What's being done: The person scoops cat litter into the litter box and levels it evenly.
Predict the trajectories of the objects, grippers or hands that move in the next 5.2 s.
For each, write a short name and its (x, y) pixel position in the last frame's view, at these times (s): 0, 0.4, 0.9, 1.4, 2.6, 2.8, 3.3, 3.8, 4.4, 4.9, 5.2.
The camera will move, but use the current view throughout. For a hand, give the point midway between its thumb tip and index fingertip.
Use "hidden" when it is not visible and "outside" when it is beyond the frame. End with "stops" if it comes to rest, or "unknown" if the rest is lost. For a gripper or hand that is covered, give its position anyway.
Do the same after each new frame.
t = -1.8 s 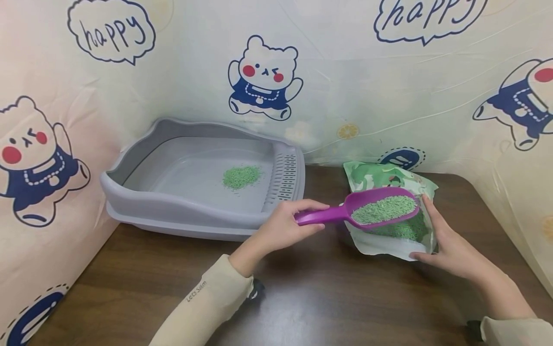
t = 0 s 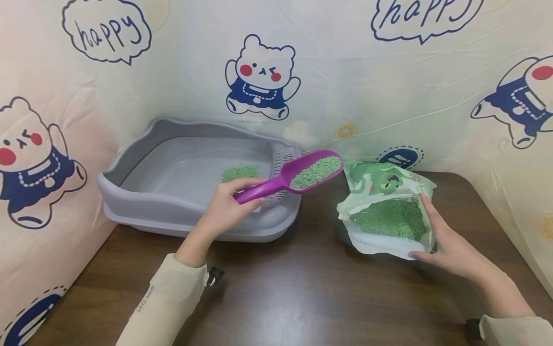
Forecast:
purple plastic scoop: (297, 176) (277, 169) (254, 163) (232, 159) (206, 153) (206, 152) (207, 157) (208, 163) (210, 171) (207, 180) (206, 180)
left hand: (257, 191) (239, 185) (217, 181) (196, 178) (171, 168) (171, 168) (174, 168) (174, 172) (176, 174) (174, 180) (174, 181)

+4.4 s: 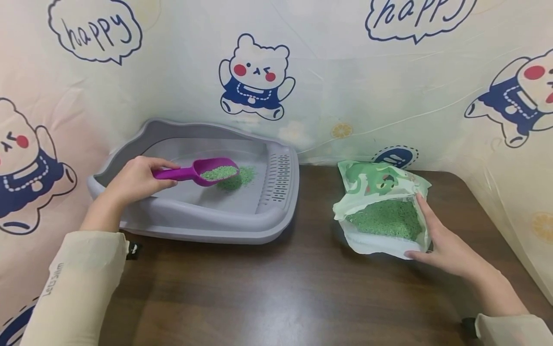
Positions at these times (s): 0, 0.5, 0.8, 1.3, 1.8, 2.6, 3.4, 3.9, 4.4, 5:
purple plastic scoop: (204, 172) (201, 182) (200, 182) (195, 180) (190, 180) (184, 177) (203, 170) (217, 167) (236, 168) (268, 172)
left hand: (169, 176) (167, 183) (167, 183) (161, 180) (156, 178) (149, 175) (166, 175) (178, 175) (196, 176) (227, 181)

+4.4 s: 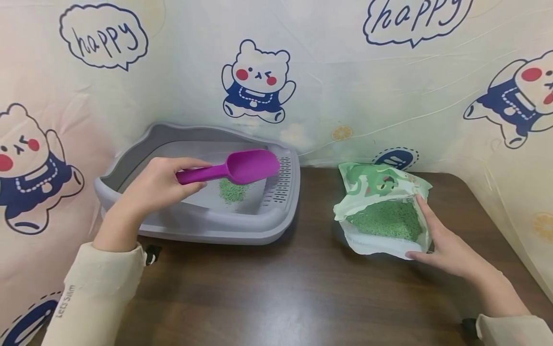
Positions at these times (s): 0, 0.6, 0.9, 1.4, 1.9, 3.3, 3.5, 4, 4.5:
purple plastic scoop: (238, 169) (269, 173) (279, 182) (302, 193) (327, 206) (363, 224) (362, 223) (362, 221) (365, 219)
left hand: (199, 177) (229, 182) (240, 189) (262, 200) (284, 211) (333, 225) (332, 225) (332, 222) (337, 223)

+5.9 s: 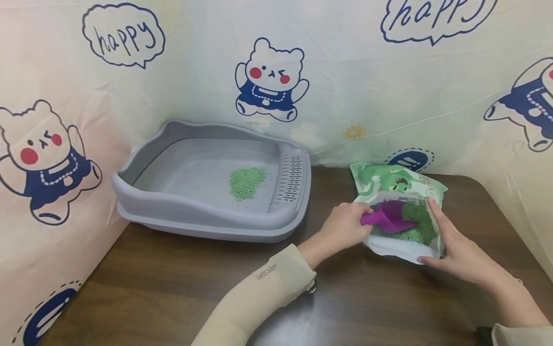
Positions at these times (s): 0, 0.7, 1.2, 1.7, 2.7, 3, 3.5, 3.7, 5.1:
purple plastic scoop: (387, 218) (389, 219) (389, 218) (389, 223) (383, 223) (379, 224) (385, 227) (385, 227) (372, 210)
left hand: (364, 220) (367, 221) (368, 222) (362, 228) (345, 230) (340, 230) (343, 233) (342, 233) (326, 218)

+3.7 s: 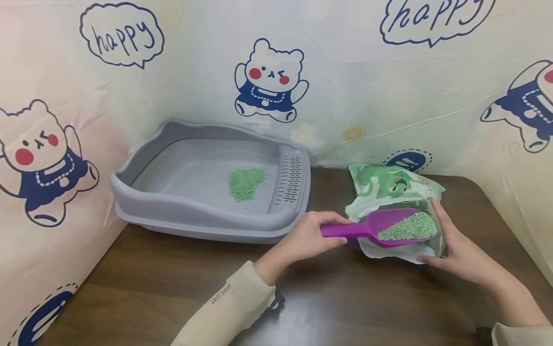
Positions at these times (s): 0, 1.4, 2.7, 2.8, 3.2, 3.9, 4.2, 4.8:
purple plastic scoop: (385, 228) (371, 211) (317, 188) (313, 186) (292, 177) (260, 169) (245, 163) (228, 156)
left hand: (342, 233) (326, 218) (278, 203) (273, 200) (253, 194) (222, 187) (208, 179) (193, 169)

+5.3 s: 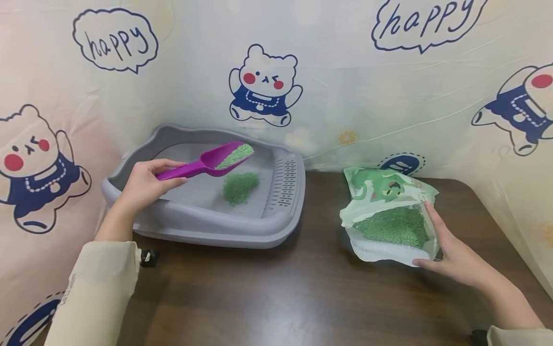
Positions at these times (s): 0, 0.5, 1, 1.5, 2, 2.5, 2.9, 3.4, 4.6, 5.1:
purple plastic scoop: (213, 162) (208, 171) (209, 181) (214, 185) (216, 185) (215, 183) (214, 183) (212, 181) (237, 162) (261, 159)
left hand: (176, 173) (172, 177) (175, 185) (181, 185) (182, 184) (182, 182) (181, 179) (178, 176) (201, 167) (226, 167)

